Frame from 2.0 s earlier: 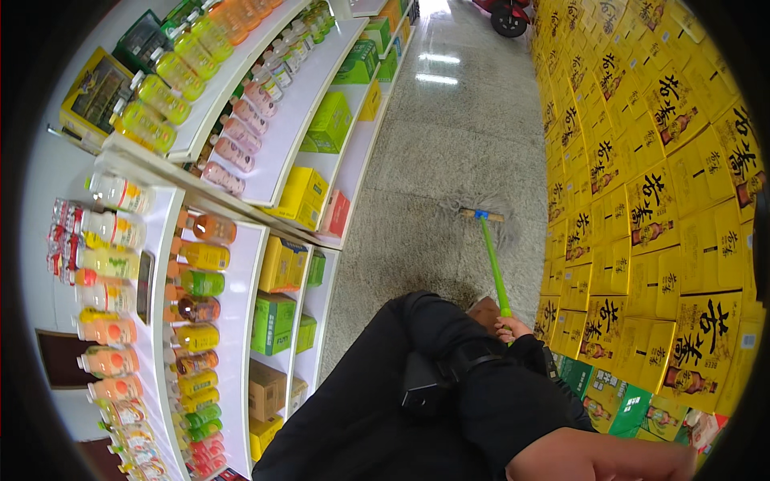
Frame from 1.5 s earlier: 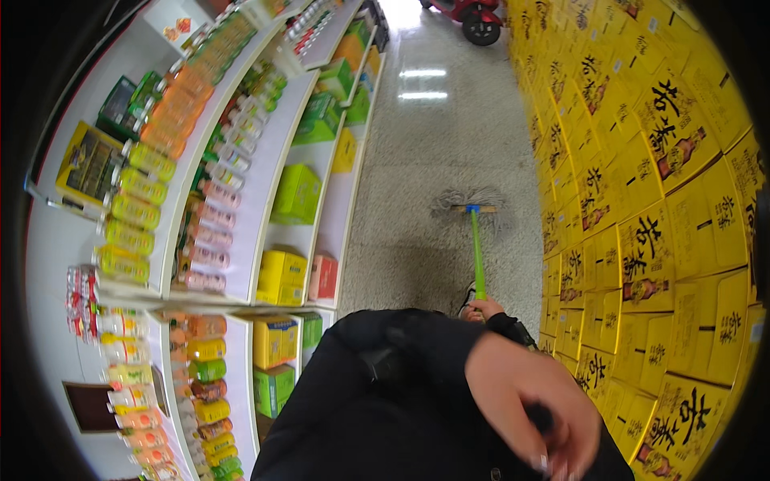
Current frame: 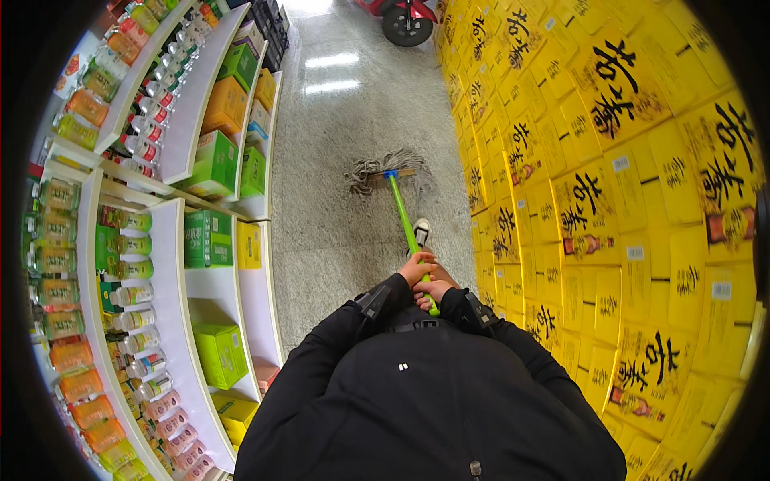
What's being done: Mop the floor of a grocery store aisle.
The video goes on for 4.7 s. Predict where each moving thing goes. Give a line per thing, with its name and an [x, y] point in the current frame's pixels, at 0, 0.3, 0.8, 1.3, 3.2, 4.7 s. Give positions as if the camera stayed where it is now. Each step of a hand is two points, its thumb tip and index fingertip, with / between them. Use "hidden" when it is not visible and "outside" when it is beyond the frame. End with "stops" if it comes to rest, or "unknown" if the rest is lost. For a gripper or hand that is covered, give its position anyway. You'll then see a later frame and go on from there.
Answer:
string mop with green handle: [398, 198] [398, 128] [387, 68] [357, 29] outside outside
left hand: [435, 267]/[433, 256] [426, 187]/[425, 181] [424, 114]/[421, 112] [397, 55]/[397, 57] outside outside
right hand: [415, 288]/[420, 290] [407, 202]/[414, 203] [410, 119]/[415, 120] [382, 54]/[387, 54] outside outside

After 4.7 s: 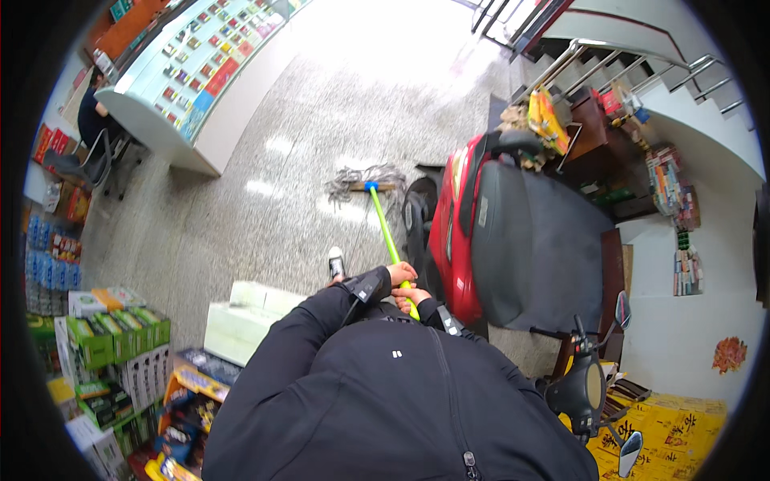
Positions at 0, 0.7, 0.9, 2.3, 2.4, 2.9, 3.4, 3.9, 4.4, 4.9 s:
string mop with green handle: [379, 209] [379, 113] [390, 88] [461, 32] [465, 30] [495, 28] [511, 28] [516, 22] [511, 10] [512, 2]
left hand: [414, 279]/[416, 275] [390, 173]/[394, 172] [392, 137]/[397, 137] [459, 61]/[460, 62] [463, 56]/[464, 58] [493, 47]/[494, 49] [511, 47]/[511, 49] [520, 42]/[519, 45] [517, 29]/[516, 29] [525, 17]/[524, 17]
right hand: [395, 291]/[399, 294] [369, 166]/[375, 168] [375, 128]/[379, 131] [456, 36]/[455, 38] [459, 34]/[459, 35] [491, 32]/[491, 33] [511, 33]/[511, 35] [523, 21]/[522, 24] [520, 11]/[520, 12] [531, 7]/[531, 8]

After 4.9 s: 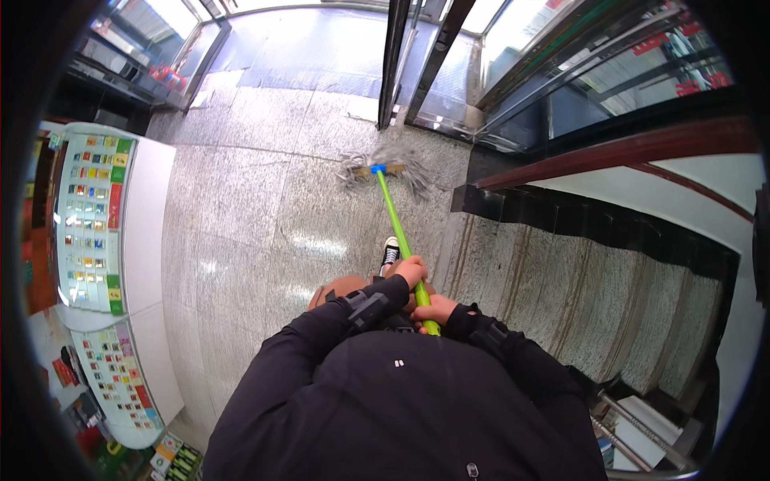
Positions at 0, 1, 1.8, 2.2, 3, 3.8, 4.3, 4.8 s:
string mop with green handle: [387, 197] [221, 143] [149, 158] [147, 185] [135, 273] [141, 359] [153, 388] [180, 431]
left hand: [425, 272]/[424, 271] [292, 156]/[294, 160] [191, 127]/[192, 130] [176, 137]/[179, 140] [130, 207]/[139, 205] [128, 317]/[131, 318] [140, 345]/[141, 346] [160, 397]/[159, 397]
right hand: [417, 315]/[417, 317] [283, 177]/[294, 173] [187, 122]/[192, 122] [185, 123]/[187, 129] [127, 199]/[133, 195] [120, 311]/[121, 309] [124, 349]/[126, 347] [145, 404]/[144, 401]

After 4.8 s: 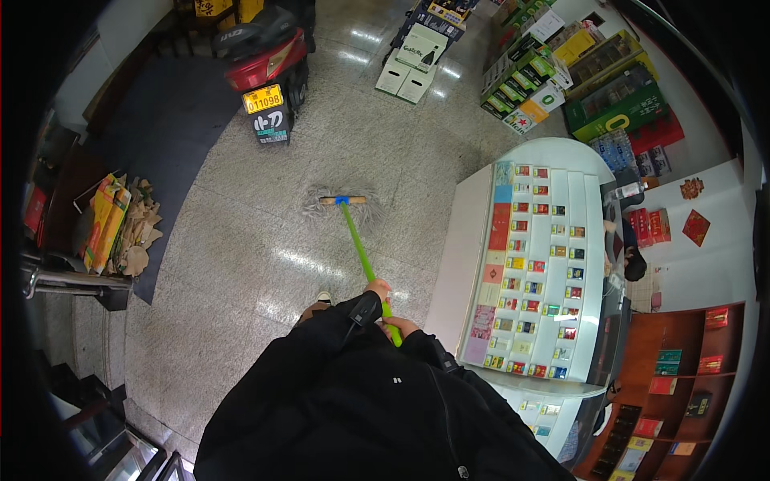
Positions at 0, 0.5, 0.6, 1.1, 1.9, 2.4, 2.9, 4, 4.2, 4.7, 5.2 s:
string mop with green handle: [353, 226] [361, 144] [366, 127] [379, 82] [357, 26] [365, 5] outside outside outside outside outside
left hand: [386, 289]/[390, 288] [388, 206]/[389, 204] [392, 181]/[390, 178] [405, 132]/[401, 127] [381, 58]/[380, 57] [376, 28]/[376, 29] [387, 12]/[387, 13] outside outside outside outside
right hand: [386, 317]/[384, 325] [382, 217]/[383, 221] [385, 189]/[387, 192] [402, 128]/[405, 130] [375, 43]/[378, 44] [370, 16]/[373, 16] [384, 0]/[387, 0] outside outside outside outside

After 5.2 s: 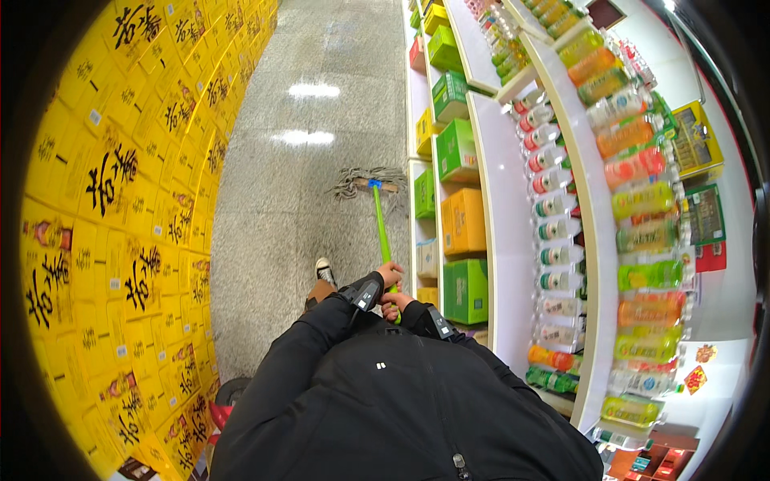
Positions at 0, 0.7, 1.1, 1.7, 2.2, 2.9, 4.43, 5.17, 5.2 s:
string mop with green handle: [378, 207] [372, 106] [382, 58] [379, 24] [376, 2] outside outside stops
left hand: [401, 278]/[403, 271] [386, 165]/[387, 165] [394, 104]/[395, 104] [392, 61]/[394, 60] [385, 26]/[387, 27] outside outside outside outside
right hand: [382, 298]/[389, 301] [377, 160]/[366, 174] [377, 105]/[384, 105] [381, 49]/[383, 51] [370, 16]/[373, 17] outside outside outside outside

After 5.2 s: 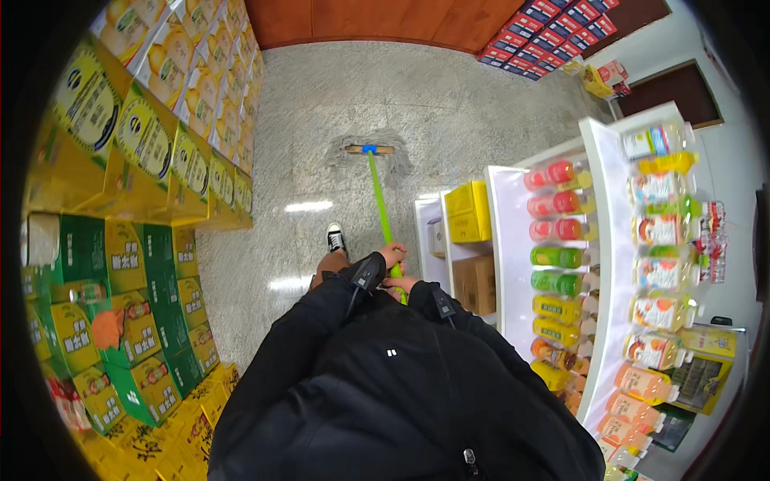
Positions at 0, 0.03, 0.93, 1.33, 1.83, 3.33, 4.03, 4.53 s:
string mop with green handle: [375, 178] [373, 170] [382, 44] [412, 20] [457, 23] [563, 84] [583, 155] [596, 161]
left hand: [404, 259]/[405, 252] [403, 251]/[405, 245] [393, 97]/[394, 96] [424, 66]/[426, 65] [452, 66]/[455, 67] [536, 89]/[537, 92] [536, 135]/[534, 134] [565, 140]/[565, 142]
right hand: [384, 283]/[387, 285] [382, 274]/[386, 277] [375, 95]/[378, 95] [417, 53]/[419, 55] [450, 40]/[449, 44] [539, 68]/[539, 67] [569, 109]/[566, 105] [590, 121]/[589, 119]

